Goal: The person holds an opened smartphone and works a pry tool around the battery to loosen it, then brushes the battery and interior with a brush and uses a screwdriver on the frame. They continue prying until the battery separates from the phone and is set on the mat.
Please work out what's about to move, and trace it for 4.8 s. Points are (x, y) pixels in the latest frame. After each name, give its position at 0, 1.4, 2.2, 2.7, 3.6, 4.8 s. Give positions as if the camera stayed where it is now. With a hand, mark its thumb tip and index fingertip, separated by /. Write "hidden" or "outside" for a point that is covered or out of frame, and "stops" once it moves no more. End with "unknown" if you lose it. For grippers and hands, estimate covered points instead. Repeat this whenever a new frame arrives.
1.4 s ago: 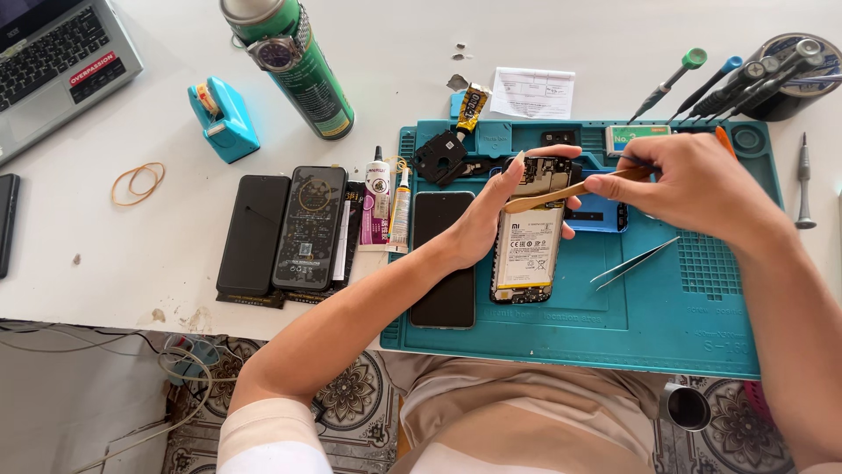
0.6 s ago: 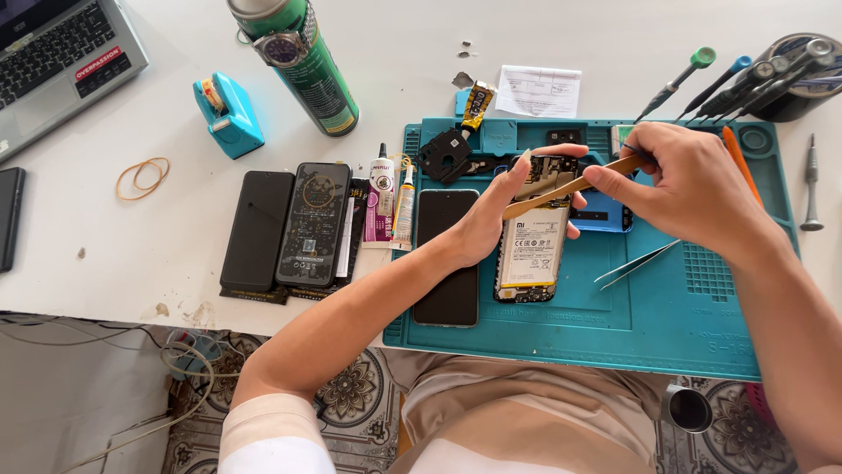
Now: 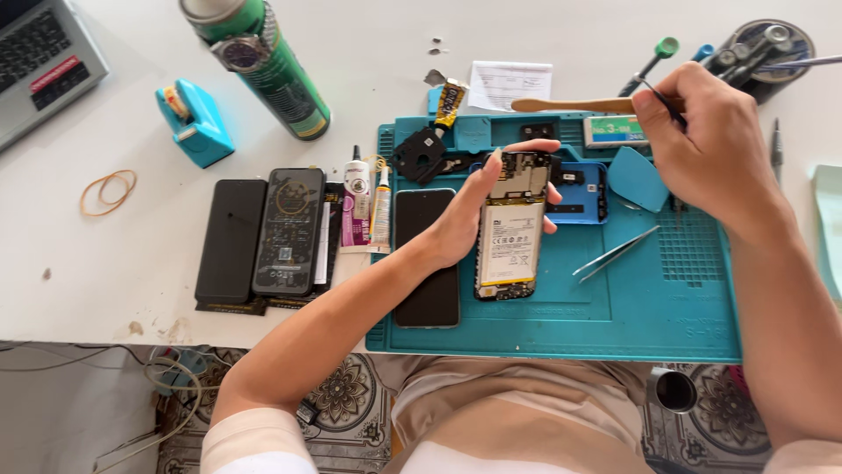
opened smartphone: (512, 225) (445, 166) (459, 160) (471, 162) (479, 189) (496, 225)
white phone battery with yellow edges: (510, 244) (457, 178) (469, 171) (482, 170) (484, 203) (494, 242)
wooden toothbrush: (588, 105) (597, 137) stops
blue pry tool: (667, 105) (567, 194) (567, 205) (567, 205) (567, 205) (589, 197)
left hand: (490, 154)/(555, 144) (376, 124)/(414, 82) (378, 124)/(419, 78) (403, 128)/(430, 82) (430, 127)/(476, 93) (463, 142)/(548, 147)
right hand: (638, 97)/(653, 105) (533, 202)/(538, 194) (503, 249)/(535, 152) (512, 239)/(542, 167) (524, 227)/(541, 182) (553, 196)/(549, 185)

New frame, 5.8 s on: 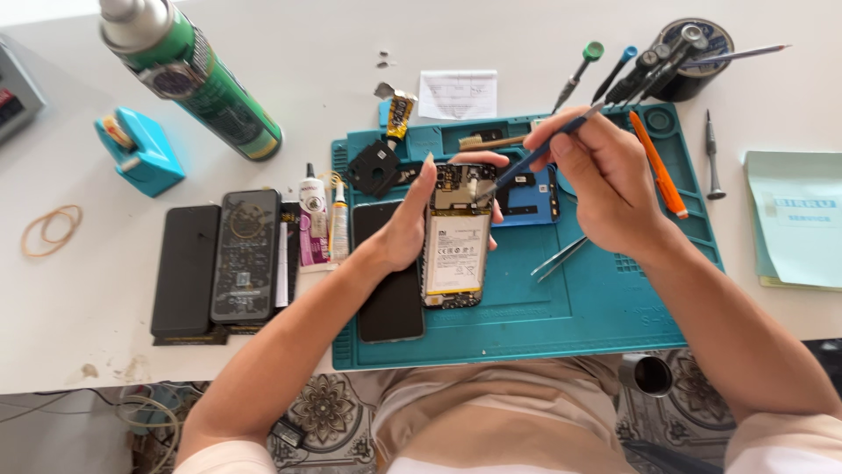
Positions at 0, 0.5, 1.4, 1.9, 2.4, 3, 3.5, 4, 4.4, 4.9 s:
opened smartphone: (459, 236) (456, 238) (456, 239) (455, 238) (455, 238) (427, 197) (428, 192) (429, 195) (433, 198) (436, 197)
white phone battery with yellow edges: (457, 253) (455, 254) (454, 255) (453, 255) (453, 255) (437, 210) (437, 202) (439, 205) (443, 210) (452, 208)
blue pry tool: (539, 151) (535, 147) (529, 147) (528, 148) (522, 146) (535, 133) (524, 145) (518, 151) (523, 142) (520, 148)
left hand: (425, 154)/(503, 157) (422, 157)/(500, 162) (421, 160)/(495, 164) (421, 160)/(494, 163) (420, 161)/(494, 163) (367, 144)/(424, 118) (372, 144)/(409, 114) (384, 145)/(412, 120) (388, 149)/(423, 121) (395, 152)/(426, 122)
right hand: (558, 137)/(536, 140) (548, 134)/(528, 138) (545, 141)/(528, 139) (543, 141)/(526, 140) (536, 127)/(518, 135) (550, 118)/(533, 122) (533, 140)/(525, 133) (531, 144)/(520, 143) (545, 120)/(528, 134) (540, 126)/(523, 142)

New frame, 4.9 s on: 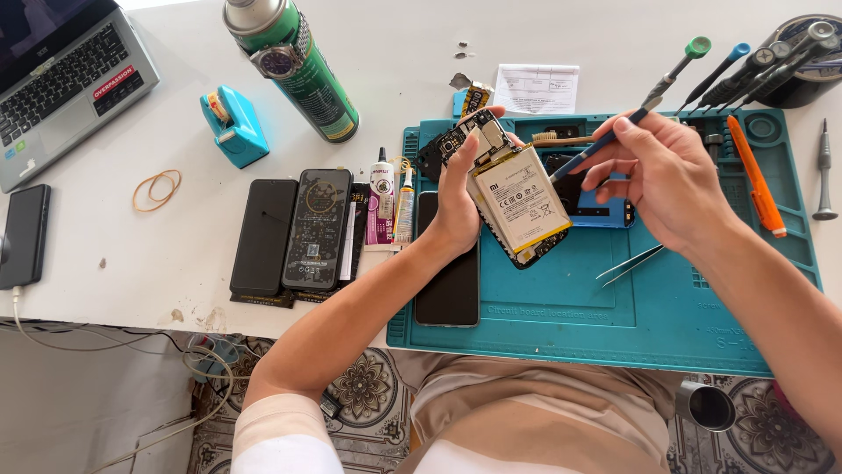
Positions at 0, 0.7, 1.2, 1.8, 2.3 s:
opened smartphone: (504, 188) (504, 189) (485, 174) (491, 173) (518, 175)
white phone battery with yellow edges: (520, 200) (526, 203) (584, 239) (549, 292) (549, 292)
blue pry tool: (603, 142) (613, 162) (675, 182) (597, 234) (627, 165)
left hand: (469, 139)/(501, 111) (485, 144)/(499, 118) (457, 128)/(486, 101) (415, 130)/(491, 99) (436, 126)/(500, 96)
right hand: (625, 121)/(603, 137) (559, 195)/(585, 172) (606, 220)/(651, 195) (565, 262)/(573, 249) (575, 188)/(587, 181)

